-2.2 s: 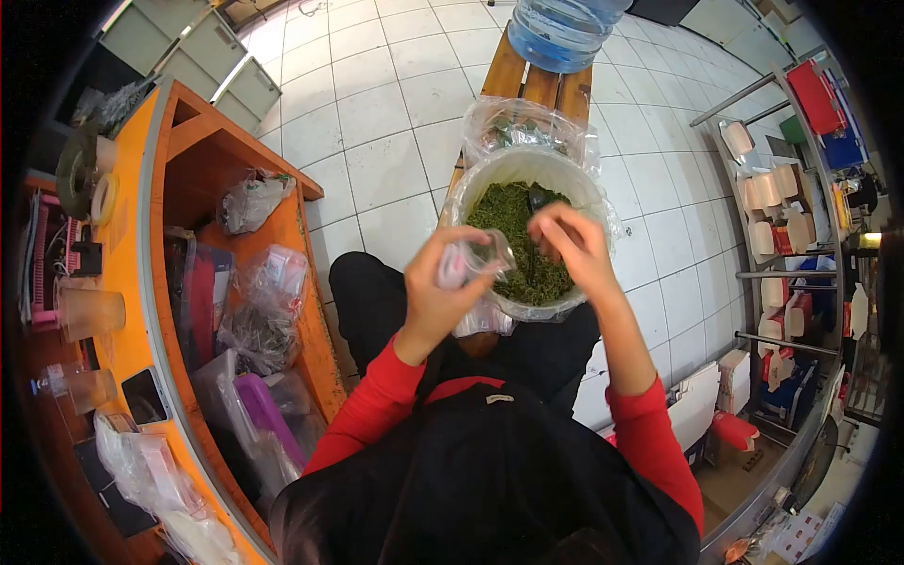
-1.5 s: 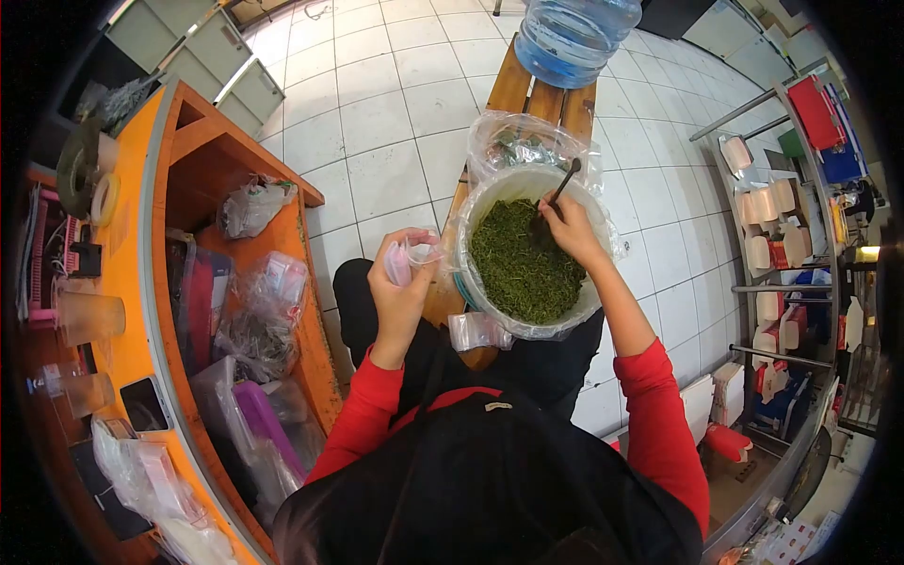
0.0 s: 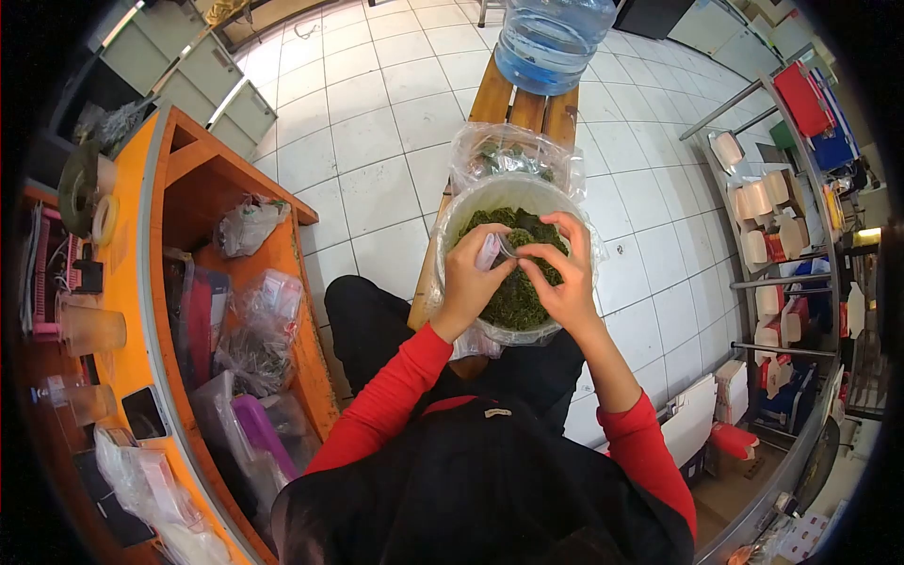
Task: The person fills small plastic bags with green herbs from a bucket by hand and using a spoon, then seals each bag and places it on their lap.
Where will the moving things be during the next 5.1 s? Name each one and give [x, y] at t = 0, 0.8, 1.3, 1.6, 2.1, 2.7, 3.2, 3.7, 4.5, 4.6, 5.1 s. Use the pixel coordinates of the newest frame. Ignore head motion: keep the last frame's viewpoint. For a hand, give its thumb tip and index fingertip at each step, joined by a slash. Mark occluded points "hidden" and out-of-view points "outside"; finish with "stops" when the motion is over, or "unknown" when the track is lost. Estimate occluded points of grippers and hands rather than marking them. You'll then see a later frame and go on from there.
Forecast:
black long-handled spoon: hidden [507, 285] [507, 285] [507, 285] [507, 285] [507, 285] [507, 285] [517, 256] [527, 225] [533, 227] [559, 240]
stack of small plastic bags: [487, 251] [462, 247] [459, 265] [449, 252] [461, 255] [460, 266] [478, 290] [494, 260] [393, 236] [415, 236] [493, 243]
small clear zip bag: [511, 249] [513, 242] [508, 265] [564, 173] hidden hidden hidden hidden hidden hidden hidden
small clear zip bag: hidden hidden hidden hidden [483, 272] [530, 243] [506, 278] [521, 247] [418, 225] [441, 226] [515, 241]
left hand: [518, 258]/[505, 229] [491, 237]/[489, 238] [492, 250]/[490, 252] [461, 239]/[469, 224] [489, 239]/[485, 254] [503, 264]/[495, 260] [492, 295]/[473, 291] [528, 267]/[526, 227] [431, 228]/[416, 204] [451, 234]/[439, 211] [516, 253]/[503, 230]
right hand: [533, 262]/[529, 250] [539, 236]/[543, 232] [521, 252]/[518, 247] [587, 177]/[580, 161] [491, 267]/[492, 251] [517, 265]/[518, 262] [530, 274]/[538, 283] [533, 233]/[533, 246] [514, 244]/[516, 245] [519, 247]/[520, 253] [557, 235]/[560, 224]

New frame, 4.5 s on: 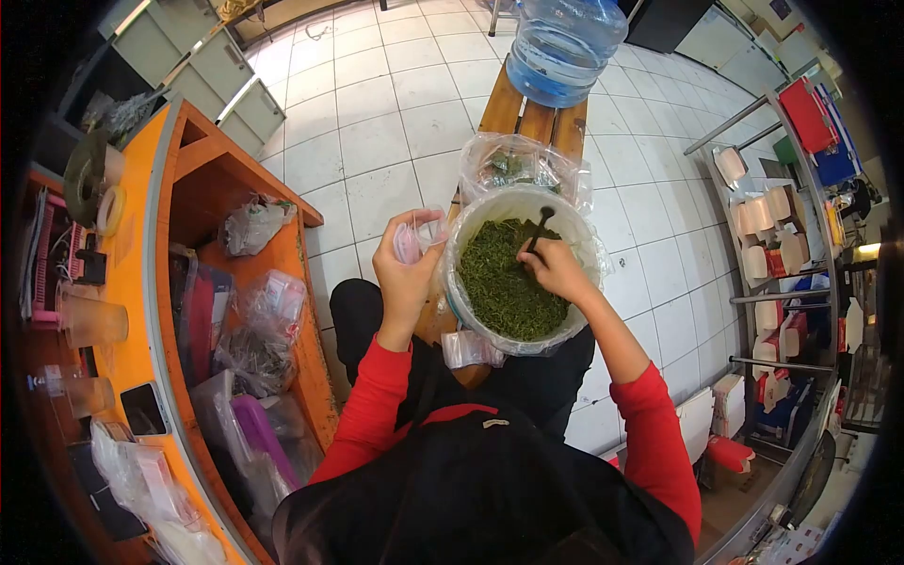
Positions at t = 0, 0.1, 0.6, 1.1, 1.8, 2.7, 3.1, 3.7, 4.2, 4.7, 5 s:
black long-handled spoon: [535, 237] [541, 239] [570, 254] hidden hidden [531, 255] [531, 255] [531, 255] [526, 251] [522, 248] [524, 231]
stack of small plastic bags: [405, 243] [428, 244] [503, 253] [502, 256] [482, 269] [474, 260] [454, 246] [501, 288] [489, 244] [399, 233] [390, 239]
small clear zip bag: [431, 233] [453, 236] [524, 253] [524, 253] [523, 264] hidden hidden hidden hidden hidden hidden
small clear zip bag: hidden hidden hidden hidden hidden hidden [527, 254] [516, 279] [522, 251] [425, 209] [413, 223]
left hand: [444, 237]/[429, 212] [463, 243]/[452, 221] [524, 265]/[513, 241] [529, 266]/[511, 236] [517, 261]/[518, 257] [487, 247]/[493, 229] [481, 236]/[460, 236] [512, 288]/[504, 287] [510, 244]/[500, 232] [450, 221]/[419, 191] [440, 230]/[410, 208]
right hand: [522, 255]/[524, 256] [527, 258]/[528, 264] [568, 248]/[571, 238] [546, 271]/[540, 255] [535, 257]/[540, 257] [544, 219]/[562, 181] [531, 264]/[534, 263] [522, 292]/[533, 295] [550, 248]/[557, 255] [531, 268]/[508, 257] [521, 241]/[516, 237]

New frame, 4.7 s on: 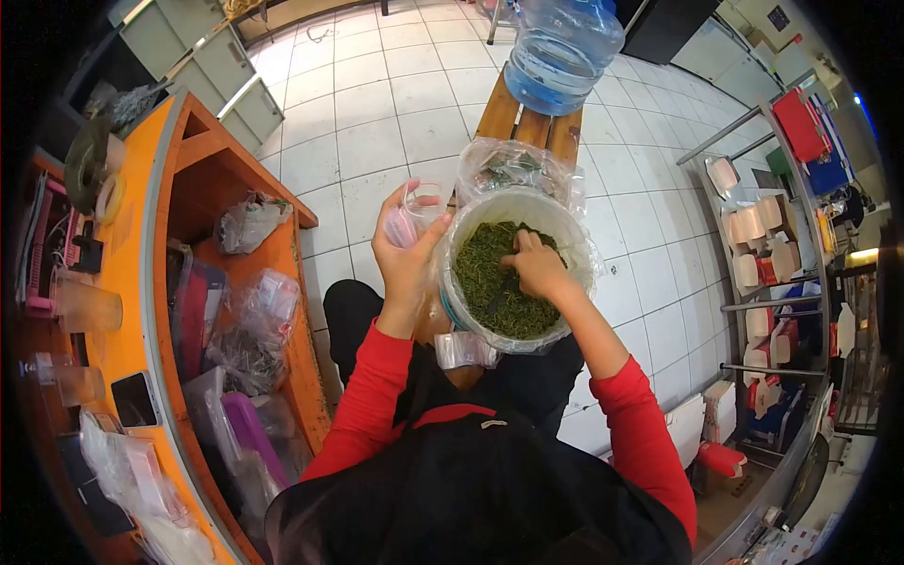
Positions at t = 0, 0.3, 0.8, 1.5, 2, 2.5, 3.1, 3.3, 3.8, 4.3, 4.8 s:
black long-handled spoon: [517, 249] [520, 230] [545, 240] [586, 273] [548, 268] stops
stack of small plastic bags: [400, 227] [390, 233] [461, 247] [498, 253] [496, 253] [475, 258] [471, 263] [466, 258] [475, 255] [474, 253] [494, 280]
small clear zip bag: [425, 205] [413, 219] [487, 238] [522, 249] [525, 246] [523, 256] [515, 270] [556, 203] hidden hidden hidden
small clear zip bag: hidden hidden hidden hidden hidden hidden hidden hidden [496, 276] [532, 246] [519, 273]
left hand: [450, 217]/[420, 187] [439, 226]/[410, 205] [497, 255]/[483, 231] [534, 268]/[510, 238] [533, 257]/[521, 228] [510, 251]/[511, 249] [510, 252]/[513, 254] [482, 239]/[491, 224] [499, 244]/[499, 255] [507, 253]/[490, 246] [512, 292]/[491, 294]
right hand: [525, 269]/[503, 258] [516, 242]/[511, 238] [534, 248]/[526, 260] [572, 268]/[569, 251] [544, 254]/[545, 249] [545, 245]/[551, 250] [524, 262]/[523, 263] [582, 212]/[585, 181] [499, 275]/[506, 257] [525, 275]/[532, 274] [519, 295]/[527, 296]

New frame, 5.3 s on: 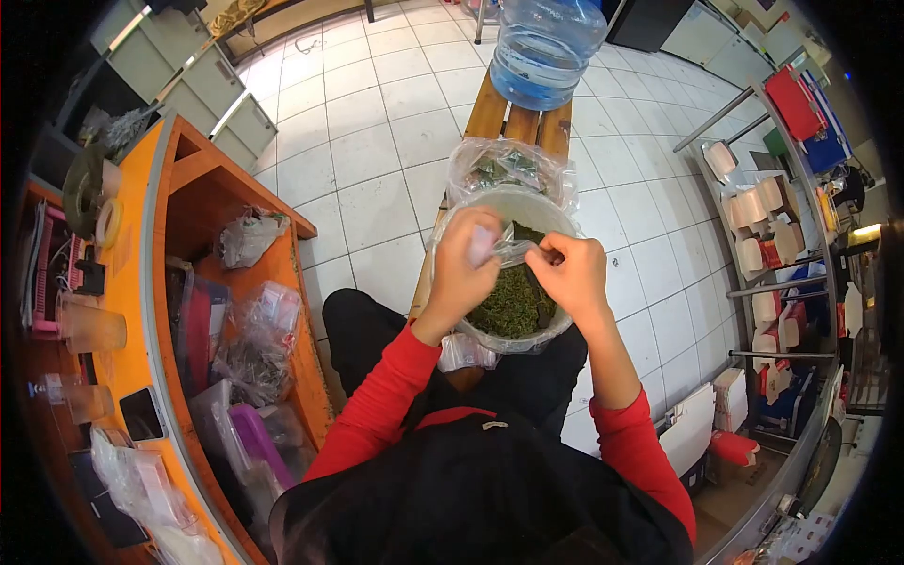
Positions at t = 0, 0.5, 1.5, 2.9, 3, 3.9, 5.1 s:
black long-handled spoon: [527, 271] [531, 273] [561, 220] hidden hidden hidden hidden
stack of small plastic bags: [480, 246] [431, 235] [478, 253] [453, 254] [454, 256] [457, 258] [479, 253]
small clear zip bag: [513, 250] [453, 230] [499, 250] [507, 249] [509, 251] [507, 255] [518, 250]
left hand: [504, 242]/[495, 228] [463, 238]/[451, 217] [498, 258]/[494, 243] [491, 245]/[489, 237] [490, 244]/[489, 240] [497, 254]/[498, 248] [513, 240]/[511, 238]
right hand: [536, 247]/[548, 260] [543, 271]/[528, 267] [551, 227]/[546, 235] [528, 242]/[530, 237] [525, 243]/[529, 239] [515, 250]/[515, 242] [520, 245]/[521, 238]

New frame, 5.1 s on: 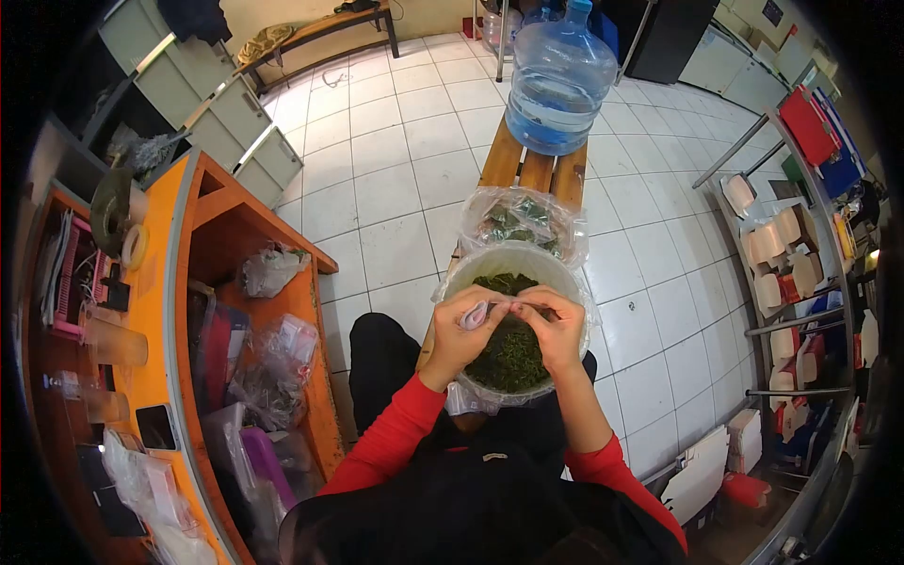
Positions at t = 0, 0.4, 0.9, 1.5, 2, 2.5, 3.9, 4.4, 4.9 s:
black long-handled spoon: hidden [521, 295] [521, 295] [521, 295] [521, 295] hidden [556, 295] [530, 352] hidden
stack of small plastic bags: [473, 315] [452, 291] [476, 307] [467, 339] [479, 345] [474, 330] [475, 309] [487, 314] [481, 318]
small clear zip bag: [511, 312] [550, 246] hidden hidden hidden hidden hidden hidden hidden
left hand: [506, 303]/[505, 301] [480, 289]/[479, 264] [510, 309]/[496, 320] [493, 347]/[496, 338] [498, 350]/[488, 351] [489, 328]/[494, 308] [486, 318]/[483, 296] [513, 329]/[497, 303] [510, 315]/[493, 282]
right hand: [514, 307]/[516, 300] [568, 253]/[557, 245] [511, 333]/[512, 320] [496, 354]/[501, 351] [505, 356]/[514, 365] [523, 328]/[536, 341] [555, 289]/[541, 301] [542, 334]/[533, 317] [527, 318]/[520, 309]

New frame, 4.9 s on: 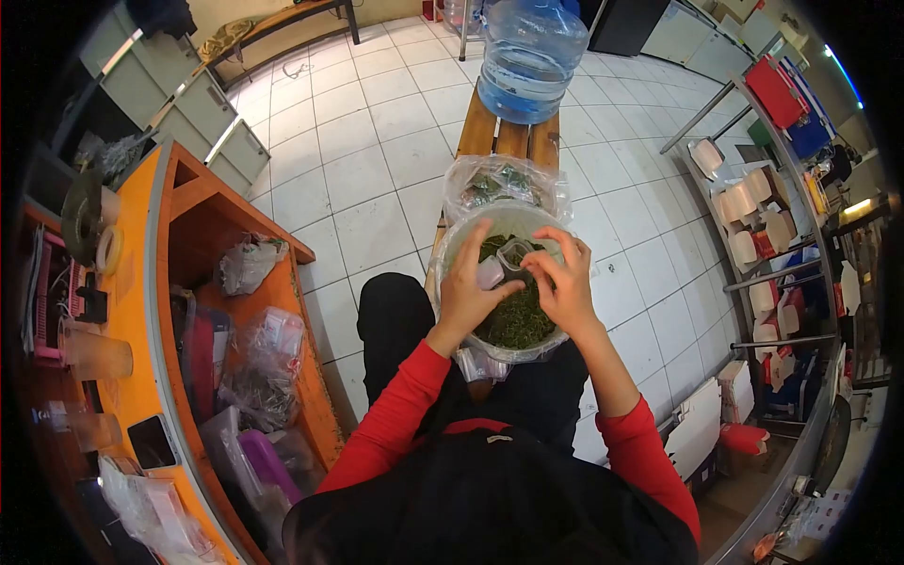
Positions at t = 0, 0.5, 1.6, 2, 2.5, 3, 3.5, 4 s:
stack of small plastic bags: [489, 273] [479, 275] [464, 264] [470, 262] [459, 271] [483, 282] [503, 301] [479, 268]
small clear zip bag: [514, 256] [517, 274] hidden hidden hidden hidden hidden hidden
small clear zip bag: hidden hidden hidden [498, 271] [519, 254] [521, 262] [521, 275] [510, 263]
left hand: [518, 267]/[497, 236] [506, 267]/[505, 264] [478, 251]/[482, 244] [496, 260]/[492, 261] [494, 263]/[488, 265] [514, 285]/[512, 282] [510, 304]/[505, 294] [500, 266]/[499, 241]
right hand: [534, 268]/[529, 259] [527, 264]/[532, 262] [553, 199]/[571, 161] [513, 272]/[512, 273] [521, 278]/[521, 275] [516, 288]/[521, 286] [520, 302]/[530, 308] [530, 267]/[544, 283]

